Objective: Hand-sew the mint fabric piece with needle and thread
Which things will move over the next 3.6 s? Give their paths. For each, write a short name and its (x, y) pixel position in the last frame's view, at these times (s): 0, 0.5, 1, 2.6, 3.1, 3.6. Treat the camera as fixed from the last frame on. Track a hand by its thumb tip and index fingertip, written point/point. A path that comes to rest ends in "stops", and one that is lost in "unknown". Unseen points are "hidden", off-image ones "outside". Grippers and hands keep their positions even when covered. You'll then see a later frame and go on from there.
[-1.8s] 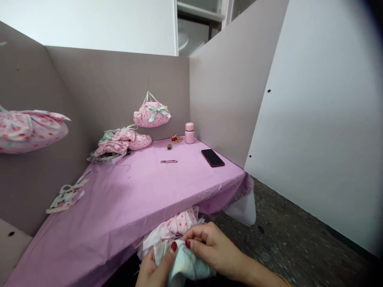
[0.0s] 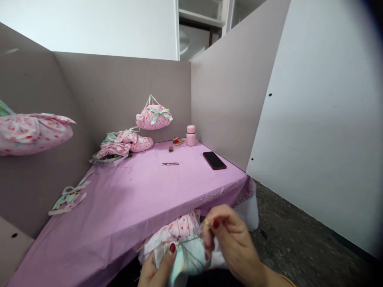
sewing needle with thread: (206, 226) (359, 216) (321, 204) (376, 208) (231, 233) (191, 230)
right hand: (213, 219)/(208, 227) (361, 225)/(346, 234) (321, 212)/(297, 220) (368, 207)/(374, 213) (218, 252)/(210, 234) (192, 233)/(189, 239)

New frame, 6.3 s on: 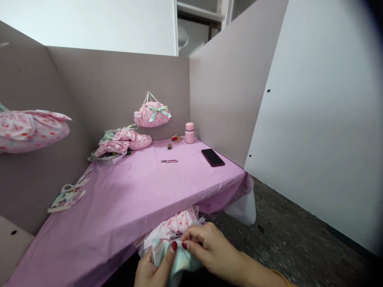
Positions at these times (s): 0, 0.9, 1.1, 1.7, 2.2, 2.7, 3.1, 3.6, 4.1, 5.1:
mint and pink fabric piece: hidden (184, 264) (184, 264) (184, 265) (184, 266) (181, 262) (181, 260) (184, 252) (182, 250) (177, 259)
sewing needle with thread: (180, 241) (182, 241) (182, 242) (183, 243) (183, 243) (180, 236) (186, 240) (325, 197) (285, 201) (178, 244)
right hand: (185, 243)/(181, 251) (182, 245)/(184, 252) (182, 243)/(184, 252) (181, 244)/(185, 255) (183, 245)/(186, 252) (182, 241)/(174, 238) (194, 232)/(187, 245) (324, 195)/(322, 199) (271, 210)/(260, 214) (184, 245)/(174, 253)

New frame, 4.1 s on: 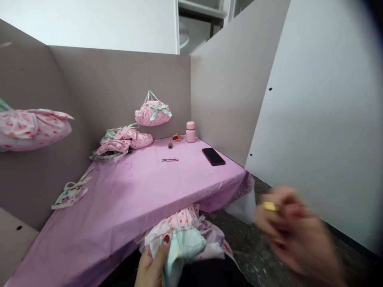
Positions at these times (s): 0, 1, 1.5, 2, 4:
mint and pink fabric piece: (182, 248) (177, 257) (177, 257) (178, 257) (184, 265)
sewing needle with thread: (284, 201) (178, 242) (179, 241) (180, 241) (183, 245)
left hand: (170, 236)/(172, 232) (174, 241)/(177, 240) (174, 241)/(178, 241) (178, 245)/(177, 248) (181, 248)/(183, 253)
right hand: (270, 209)/(259, 213) (183, 243)/(174, 250) (185, 245)/(173, 250) (186, 244)/(178, 250) (182, 248)/(181, 252)

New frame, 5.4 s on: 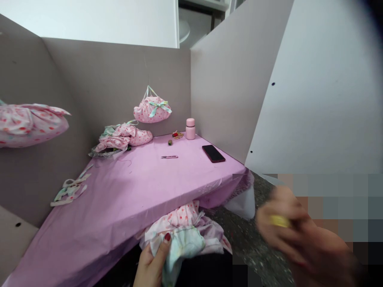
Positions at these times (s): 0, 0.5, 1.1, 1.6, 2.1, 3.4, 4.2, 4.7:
mint and pink fabric piece: (181, 246) (180, 251) (179, 253) (179, 253) (180, 255) (184, 261) (184, 262) (180, 262)
sewing needle with thread: (281, 196) (185, 227) (179, 238) (179, 237) (181, 239) (182, 240) (181, 242) (174, 243)
left hand: (171, 234)/(177, 236) (172, 236)/(175, 232) (175, 237)/(178, 235) (176, 237)/(179, 234) (176, 241)/(178, 246) (177, 241)/(180, 247) (176, 243)/(179, 247) (180, 243)/(180, 246)
right hand: (263, 209)/(240, 207) (186, 227)/(188, 233) (183, 240)/(174, 245) (185, 240)/(175, 247) (186, 241)/(177, 245) (183, 244)/(181, 252) (181, 244)/(183, 252) (178, 241)/(173, 243)

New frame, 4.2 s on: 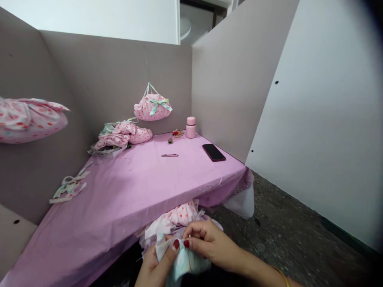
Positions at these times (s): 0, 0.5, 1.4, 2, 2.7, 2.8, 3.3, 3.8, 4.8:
mint and pink fabric piece: (185, 260) (181, 260) (183, 248) (181, 249) (177, 251) (177, 251) (179, 253) (180, 256) (183, 260)
sewing needle with thread: (182, 240) (175, 241) (289, 199) (188, 223) (178, 235) (178, 235) (180, 236) (181, 238) (182, 238)
left hand: (177, 241)/(180, 245) (181, 241)/(181, 244) (174, 233)/(178, 232) (172, 234)/(175, 231) (172, 235)/(175, 229) (172, 235)/(176, 230) (176, 241)/(179, 237) (179, 240)/(180, 246) (178, 241)/(179, 243)
right hand: (182, 243)/(184, 250) (179, 239)/(174, 241) (248, 222)/(237, 212) (187, 222)/(187, 231) (185, 238)/(171, 240) (186, 238)/(172, 240) (186, 239)/(176, 240) (186, 241)/(179, 247) (183, 241)/(179, 248)

